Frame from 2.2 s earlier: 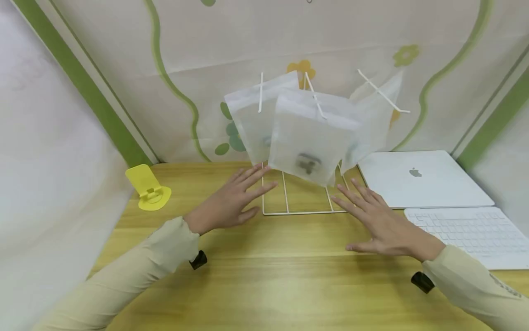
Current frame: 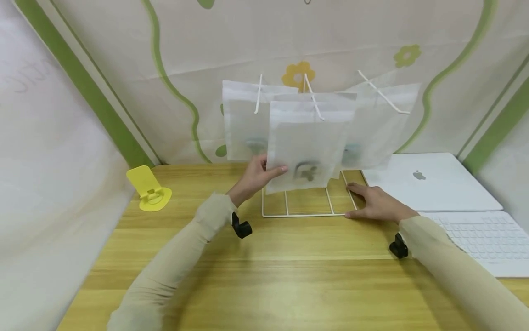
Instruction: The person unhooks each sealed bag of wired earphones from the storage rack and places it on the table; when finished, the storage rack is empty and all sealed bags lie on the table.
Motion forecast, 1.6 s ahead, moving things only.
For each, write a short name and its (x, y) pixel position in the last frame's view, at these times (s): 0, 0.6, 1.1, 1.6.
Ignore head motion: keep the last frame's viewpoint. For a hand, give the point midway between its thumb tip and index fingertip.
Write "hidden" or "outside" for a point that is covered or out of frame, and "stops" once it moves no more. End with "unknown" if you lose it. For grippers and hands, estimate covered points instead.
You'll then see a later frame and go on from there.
white pouch with black earphones: (308, 145) (313, 158) (333, 180) (329, 245)
left hand: (287, 166) (287, 172) (295, 198) (304, 251)

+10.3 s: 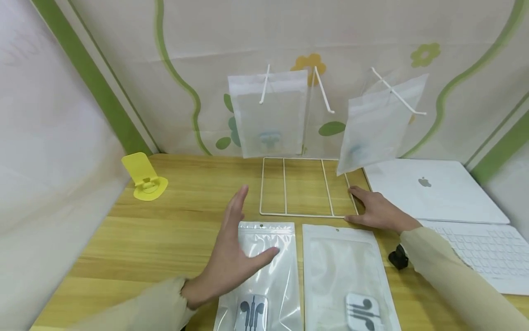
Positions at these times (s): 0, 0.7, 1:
left hand: (264, 220) (345, 167) (358, 156)

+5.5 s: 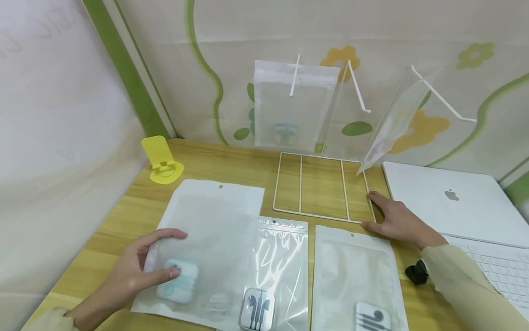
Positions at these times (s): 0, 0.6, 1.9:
white pouch with teal earphones: (205, 252) (180, 267) (186, 269)
left hand: (179, 255) (160, 269) (182, 211)

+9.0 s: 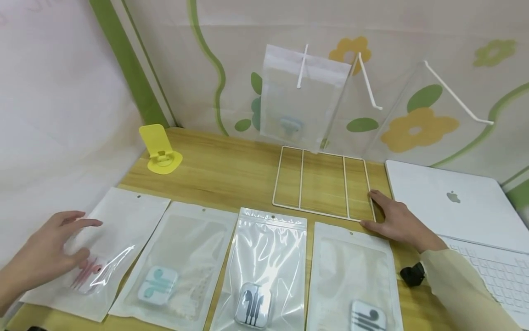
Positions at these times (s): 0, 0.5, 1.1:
left hand: (90, 241) (146, 198) unknown

